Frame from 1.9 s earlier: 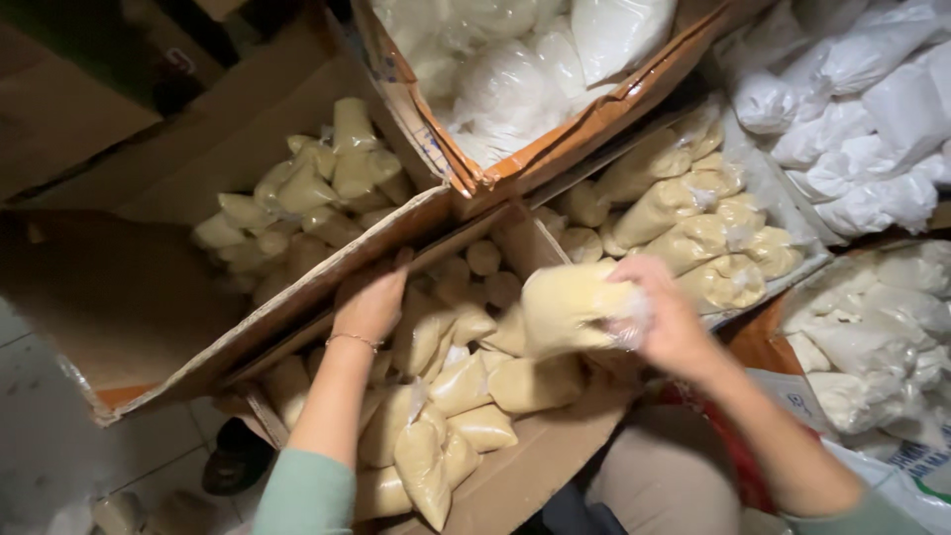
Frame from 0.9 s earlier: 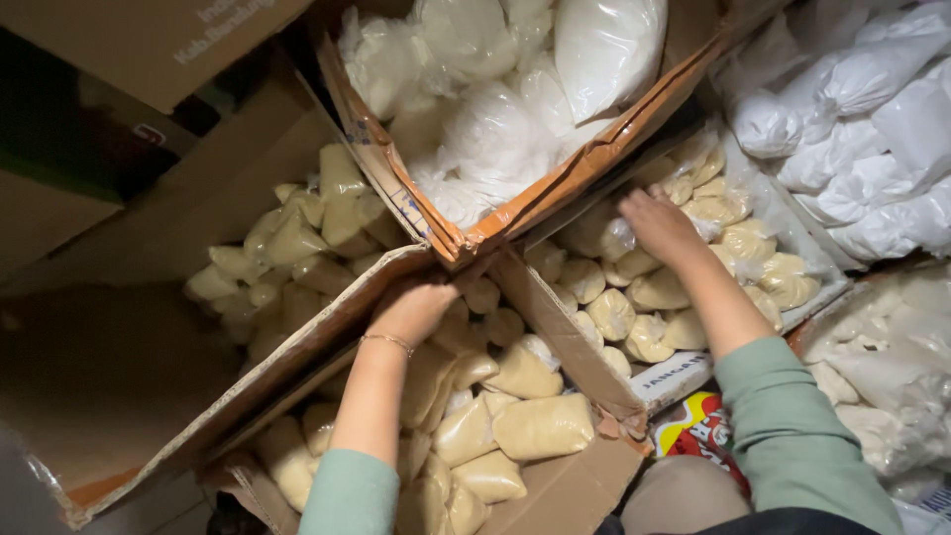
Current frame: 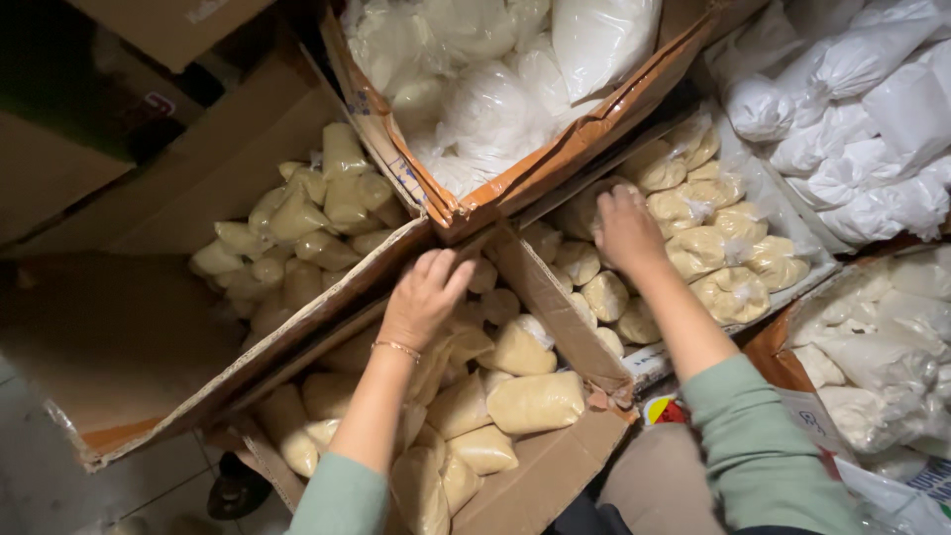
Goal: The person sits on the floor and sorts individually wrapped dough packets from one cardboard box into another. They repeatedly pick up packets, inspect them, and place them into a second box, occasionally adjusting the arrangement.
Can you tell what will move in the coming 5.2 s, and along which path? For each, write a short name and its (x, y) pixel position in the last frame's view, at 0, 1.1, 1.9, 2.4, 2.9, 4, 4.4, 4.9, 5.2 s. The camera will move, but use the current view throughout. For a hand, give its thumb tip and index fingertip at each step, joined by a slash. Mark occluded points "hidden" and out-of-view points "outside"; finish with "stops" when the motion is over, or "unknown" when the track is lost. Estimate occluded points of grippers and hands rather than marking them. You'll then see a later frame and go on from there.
large yellow dough packet: hidden hidden hidden (586, 221) (595, 208) (598, 202) stops
left hand: (451, 284)/(472, 259) (455, 210)/(492, 183) (459, 215)/(496, 186) (462, 214)/(499, 184) (462, 217)/(501, 185) (459, 216)/(494, 188) (459, 217)/(492, 188) (441, 397)/(461, 367) (383, 412)/(391, 385)
right hand: (597, 232)/(603, 202) (541, 264)/(546, 266) (547, 261)/(548, 264) (604, 221)/(598, 218) (611, 215)/(624, 190) (607, 237)/(604, 202) (602, 232)/(608, 203) (516, 400)/(512, 384) (496, 396)/(490, 375)

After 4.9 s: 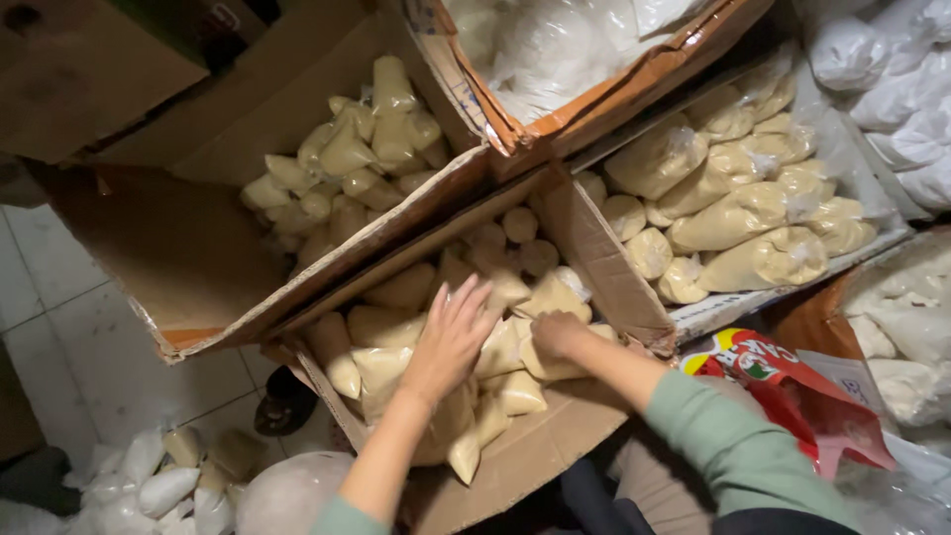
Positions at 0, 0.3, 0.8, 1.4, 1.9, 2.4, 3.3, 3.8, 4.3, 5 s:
large yellow dough packet: (562, 355) (575, 348) (536, 341) (518, 351) (559, 345) (687, 185) (603, 186) (603, 184) (604, 181) (612, 184)
left hand: (478, 333)/(500, 306) (419, 344)/(427, 320) (418, 352)/(417, 328) (505, 405)/(492, 325) (539, 380)/(524, 315) (505, 349)/(489, 304) (503, 355)/(493, 319) (501, 358)/(493, 323) (500, 361)/(493, 326) (459, 387)/(457, 362)
right hand: (546, 350)/(542, 335) (525, 345)/(521, 324) (532, 357)/(523, 320) (551, 362)/(550, 294) (581, 362)/(583, 310) (713, 211)/(736, 160) (616, 187)/(633, 166) (618, 185)/(641, 162) (627, 198)/(628, 167) (476, 336)/(465, 311)

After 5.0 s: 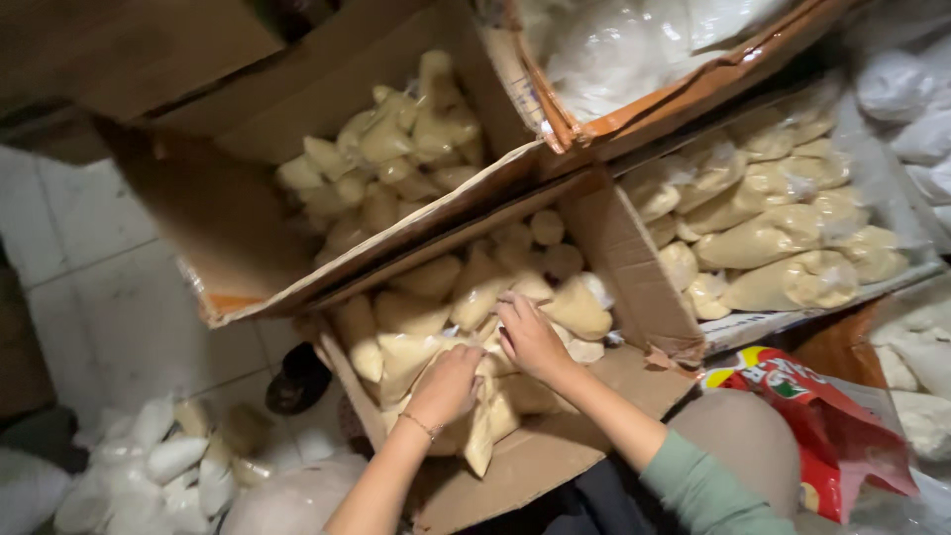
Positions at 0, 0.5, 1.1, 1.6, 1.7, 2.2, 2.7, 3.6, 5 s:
pointed yellow dough packet: (478, 434) (478, 434) (479, 435) (515, 433) (512, 433) (493, 434) (488, 420) stops
small yellow dough packet: hidden hidden hidden hidden hidden hidden (559, 281) (552, 230) (552, 250)
left hand: (480, 382)/(480, 356) (375, 369)/(378, 346) (387, 364)/(383, 339) (405, 360)/(413, 336) (408, 362)/(418, 337) (387, 331)/(380, 314) (429, 347)/(426, 323) (440, 355)/(438, 331) (462, 355)/(464, 327)
right hand: (502, 333)/(494, 307) (470, 340)/(470, 318) (462, 421)/(467, 355) (506, 418)/(535, 383) (504, 422)/(531, 387) (496, 429)/(496, 402) (570, 285)/(563, 254) (550, 222)/(543, 209) (544, 284)/(575, 263)

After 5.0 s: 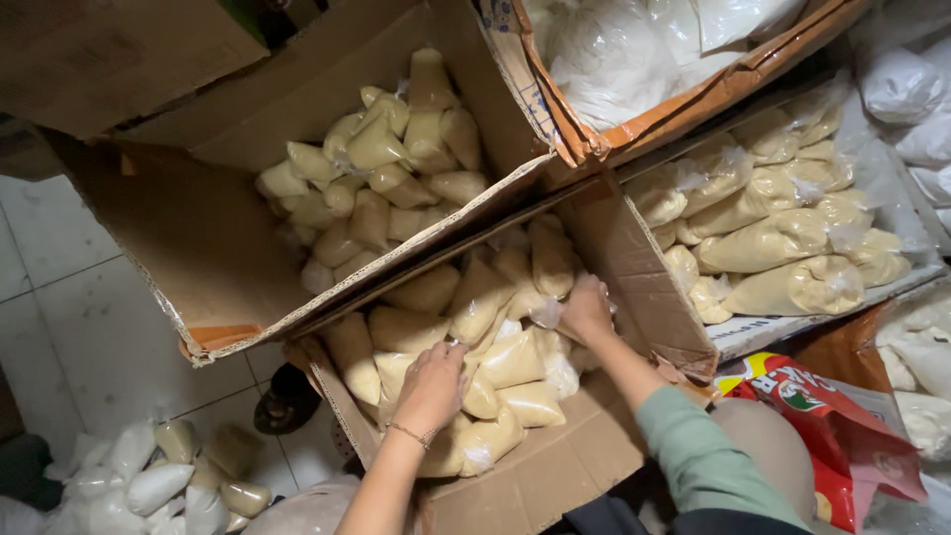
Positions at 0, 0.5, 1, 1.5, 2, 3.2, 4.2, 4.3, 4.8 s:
knotted yellow dough packet: (579, 320) (579, 320) (579, 320) (569, 307) (569, 305) (570, 270) (563, 262) (559, 265) (571, 261)
small yellow dough packet: (551, 260) (549, 243) (549, 228) stops
left hand: (463, 378)/(464, 348) (500, 335)/(478, 300) (554, 279)/(554, 272) (545, 260)/(544, 266) (544, 248)/(542, 242) (553, 272)/(536, 255) (500, 296)/(499, 287) (484, 301)/(490, 289) (434, 379)/(432, 340)
right hand: (544, 296)/(574, 273) (536, 254)/(556, 251) (551, 227)/(563, 194) (581, 323)/(596, 294) (563, 332)/(590, 296) (573, 244)/(560, 255) (582, 270)/(582, 260) (568, 278)/(567, 264) (462, 331)/(444, 314)

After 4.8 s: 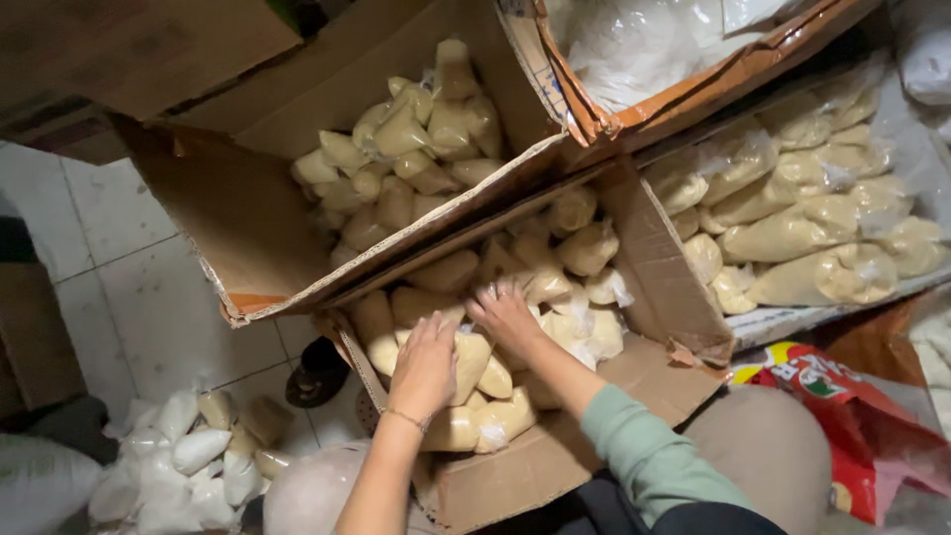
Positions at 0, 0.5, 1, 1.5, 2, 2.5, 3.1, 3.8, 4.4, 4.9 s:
small yellow dough packet: (498, 300) (502, 301) (582, 284) (629, 322) (629, 326) (635, 326) (636, 359) (621, 348) (612, 341) hidden
left hand: (453, 356)/(451, 320) (459, 349)/(461, 315) (521, 372)/(524, 361) (613, 375)/(610, 372) (625, 350)/(628, 338) (640, 343)/(643, 321) (619, 322)/(622, 318) (626, 298)/(625, 296) (506, 365)/(508, 343) (486, 366)/(486, 341)
right hand: (481, 313)/(464, 296) (499, 303)/(489, 290) (576, 300)/(595, 266) (631, 343)/(646, 301) (628, 341)/(624, 301) (635, 343)/(631, 302) (638, 372)/(630, 332) (642, 334)/(649, 339) (581, 397)/(580, 379) (603, 356)/(607, 348)

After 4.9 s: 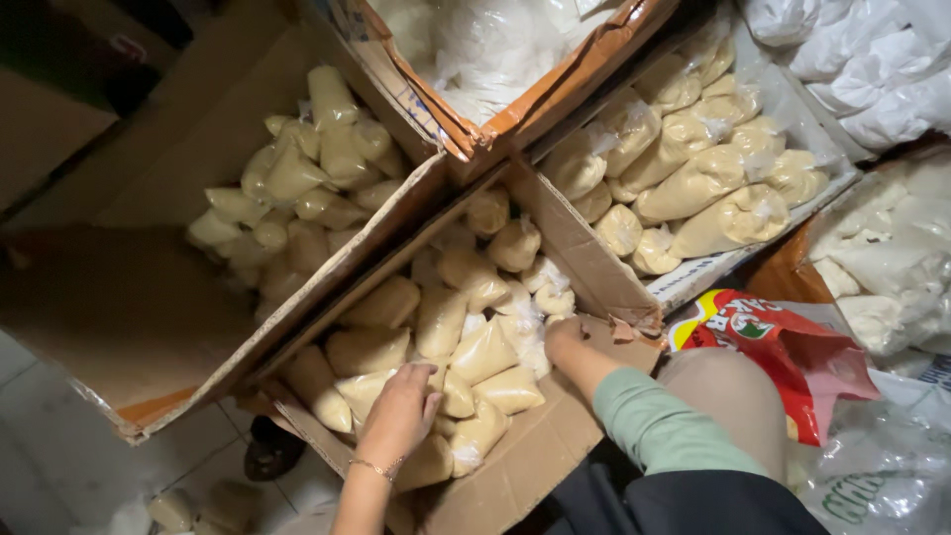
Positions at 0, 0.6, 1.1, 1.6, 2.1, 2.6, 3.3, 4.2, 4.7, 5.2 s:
small yellow dough packet: (416, 402) (416, 402) (416, 402) (416, 402) (416, 402) (416, 402) (416, 402) (416, 402) (409, 404) (419, 353)
left hand: (437, 393)/(431, 367) (444, 395)/(439, 370) (436, 393)/(429, 372) (430, 393)/(425, 374) (434, 392)/(429, 373) (441, 390)/(433, 376) (442, 388)/(434, 374) (349, 362)/(342, 357) (353, 369)/(353, 353) (391, 343)/(375, 328)
right hand: (555, 344)/(558, 334) (544, 326)/(549, 321) (553, 327)/(553, 314) (456, 271)/(453, 254) (438, 262)/(432, 241) (486, 318)/(495, 286) (472, 253)/(470, 251) (405, 359)/(395, 342) (379, 414)/(363, 384) (406, 364)/(405, 336)

